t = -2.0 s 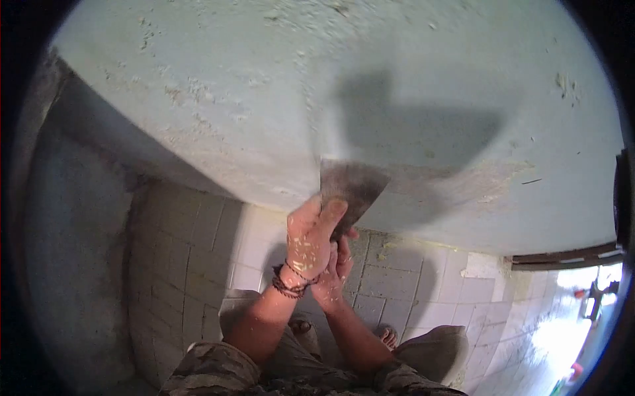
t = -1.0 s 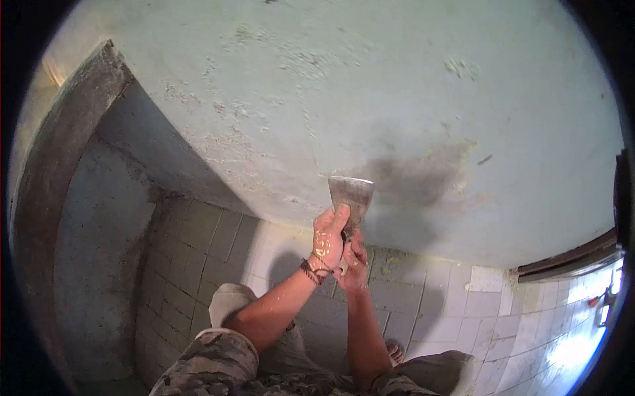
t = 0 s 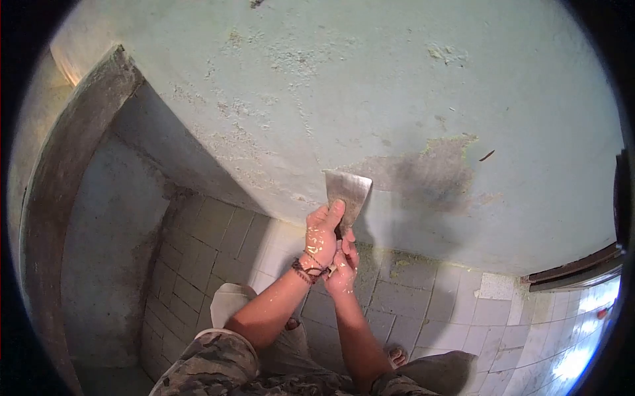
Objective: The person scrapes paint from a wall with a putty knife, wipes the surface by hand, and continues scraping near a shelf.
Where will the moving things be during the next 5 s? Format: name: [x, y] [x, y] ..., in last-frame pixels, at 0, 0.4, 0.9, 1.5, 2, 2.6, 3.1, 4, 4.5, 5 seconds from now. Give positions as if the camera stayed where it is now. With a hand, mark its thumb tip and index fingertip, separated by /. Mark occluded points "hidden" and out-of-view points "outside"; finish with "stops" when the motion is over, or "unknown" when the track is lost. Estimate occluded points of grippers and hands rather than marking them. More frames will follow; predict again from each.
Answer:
metal putty knife with pale handle: [346, 210] [340, 204] [344, 206] [348, 209] [344, 206] [348, 211] [337, 206] [333, 199] [328, 175] [322, 170]
left hand: [341, 201]/[349, 217] [335, 189]/[341, 214] [336, 193]/[345, 214] [341, 197]/[348, 216] [337, 192]/[346, 214] [340, 198]/[344, 220] [329, 194]/[338, 213] [322, 184]/[332, 207] [315, 152]/[331, 183] [309, 152]/[323, 183]
right hand: [332, 250]/[344, 227] [330, 242]/[336, 224] [331, 242]/[341, 224] [335, 246]/[345, 229] [335, 246]/[334, 230] [336, 246]/[338, 231] [328, 239]/[331, 231] [326, 234]/[330, 219] [317, 218]/[319, 218] [315, 214]/[316, 195]

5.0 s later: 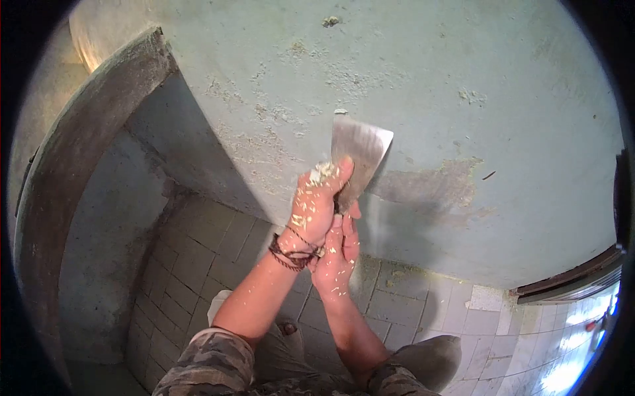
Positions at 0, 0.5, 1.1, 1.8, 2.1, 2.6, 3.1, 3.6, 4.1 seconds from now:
metal putty knife with pale handle: [353, 178] [354, 166] [361, 133] [362, 106] [363, 111] [354, 158] [358, 110] [362, 144] [366, 206]
left hand: [347, 161]/[355, 190] [347, 137]/[358, 170] [353, 111]/[365, 142] [352, 84]/[360, 118] [353, 90]/[367, 126] [343, 138]/[354, 172] [341, 81]/[356, 123] [352, 116]/[359, 155] [362, 208]/[359, 214]
right hand: [344, 217]/[343, 201] [340, 206]/[337, 191] [343, 186]/[337, 178] [335, 173]/[333, 159] [346, 180]/[345, 162] [333, 209]/[332, 194] [331, 178]/[345, 154] [336, 198]/[344, 178] [347, 242]/[350, 228]

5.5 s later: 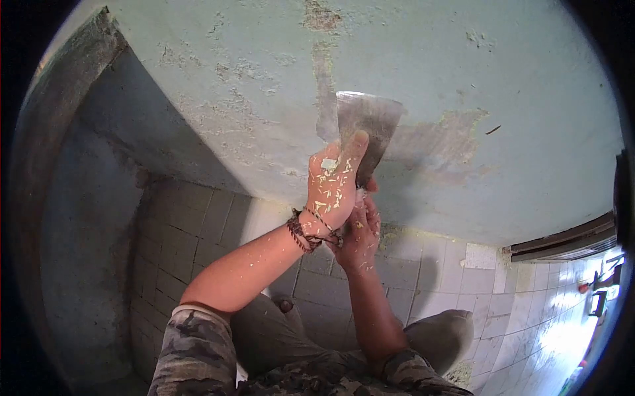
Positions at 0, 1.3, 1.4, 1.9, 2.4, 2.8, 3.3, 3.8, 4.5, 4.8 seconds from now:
metal putty knife with pale handle: [366, 151] [381, 153] [359, 153] [359, 153] [345, 161] [350, 164] [318, 162] [295, 154] [295, 159] [281, 156]
left hand: [366, 163]/[364, 160] [369, 152]/[391, 163] [349, 146]/[378, 164] [334, 144]/[368, 174] [331, 151]/[362, 173] [329, 156]/[355, 175] [308, 151]/[332, 173] [303, 148]/[322, 178] [297, 158]/[320, 179] [285, 152]/[312, 173]
right hand: [346, 204]/[346, 188] [415, 203]/[416, 183] [404, 200]/[403, 176] [384, 199]/[382, 176] [384, 205]/[382, 181] [368, 203]/[365, 178] [352, 208]/[352, 183] [331, 205]/[329, 175] [330, 203]/[324, 175] [315, 199]/[312, 168]

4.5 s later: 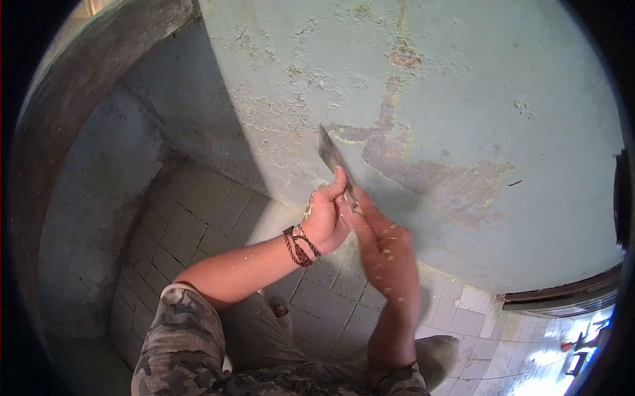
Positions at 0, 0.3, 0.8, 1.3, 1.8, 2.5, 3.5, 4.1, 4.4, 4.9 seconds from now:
metal putty knife with pale handle: [342, 173] [333, 168] [328, 163] [344, 167] [318, 158] [317, 152] [402, 184] [442, 177] [411, 135] [428, 162]
dark grey sandpaper sheet: hidden hidden hidden hidden hidden hidden hidden [283, 82] [284, 98] [287, 142]
left hand: [340, 172]/[358, 197] [334, 165]/[355, 189] [329, 164]/[349, 190] [326, 159]/[347, 178] [318, 150]/[343, 170] [296, 141]/[327, 156] unknown
right hand: [369, 220]/[368, 195] [359, 214]/[361, 186] [350, 212]/[350, 184] [354, 205]/[353, 184] [340, 205]/[340, 179] [330, 196]/[327, 172] [439, 230]/[432, 204] [462, 226]/[460, 200] [433, 201]/[439, 170] [433, 225]/[443, 198]

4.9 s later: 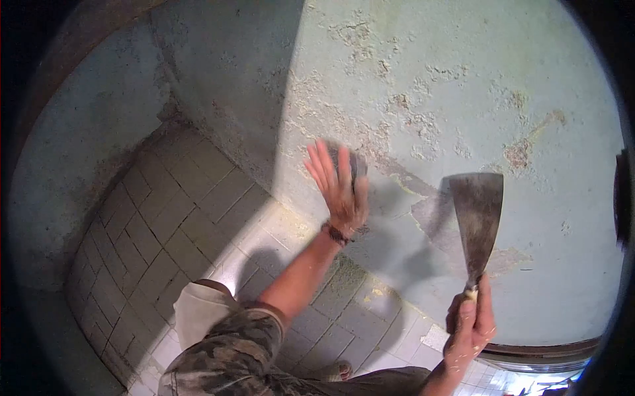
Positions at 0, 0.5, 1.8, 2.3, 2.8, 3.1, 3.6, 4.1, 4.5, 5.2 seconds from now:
metal putty knife with pale handle: [478, 242] [469, 254] [495, 250] [491, 246] [492, 245] [492, 244] [497, 245] [493, 243] [495, 240] [517, 241]
dark grey sandpaper sheet: [341, 166] [321, 71] [285, 93] [350, 164] [305, 154] [336, 69] [325, 64] [421, 16] [350, 89] [415, 52]
left hand: [365, 166]/[343, 136] [347, 102]/[316, 65] [360, 139]/[329, 106] [383, 181]/[333, 138] [325, 156]/[300, 130] [346, 93]/[318, 53] [338, 96]/[310, 59] [398, 65]/[379, 7] [366, 108]/[343, 62] [384, 88]/[358, 38]
right hand: [467, 301]/[477, 275] [459, 307]/[469, 281] [477, 312]/[489, 281] [473, 305]/[488, 278] [476, 308]/[488, 279] [477, 306]/[488, 276] [478, 305]/[490, 277] [477, 305]/[488, 275] [474, 307]/[487, 276] [496, 307]/[506, 275]

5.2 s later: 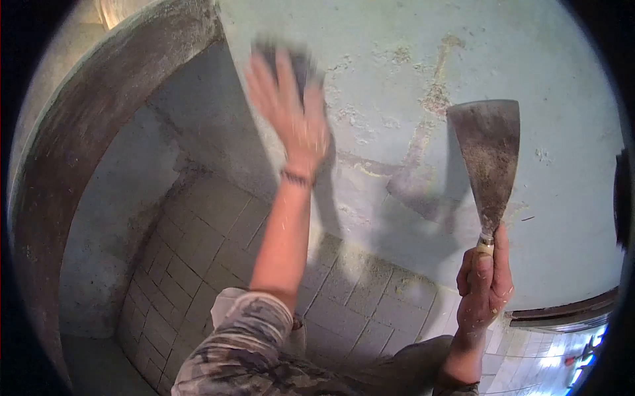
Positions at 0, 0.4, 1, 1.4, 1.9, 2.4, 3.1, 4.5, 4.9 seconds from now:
metal putty knife with pale handle: [490, 182] [478, 187] [483, 185] [482, 187] [436, 202] [386, 212] [391, 221] [377, 217] [388, 217]
dark grey sandpaper sheet: [283, 71] [257, 74] [267, 134] [282, 187] [282, 237] [283, 246] [277, 256] stops
left hand: [314, 96]/[278, 67] [285, 98]/[256, 74] [285, 133]/[255, 120] [275, 177]/[263, 184] [276, 227]/[264, 233] [302, 245]/[294, 235] [289, 178]/[262, 165] [372, 204]/[380, 222] [384, 199]/[392, 221]
right hand: [487, 256]/[493, 221] [474, 256]/[481, 223] [476, 256]/[486, 222] [481, 254]/[488, 220] [446, 259]/[452, 228] [405, 269]/[413, 237] [398, 275]/[408, 248] [366, 249]/[359, 241] [380, 257]/[373, 249]

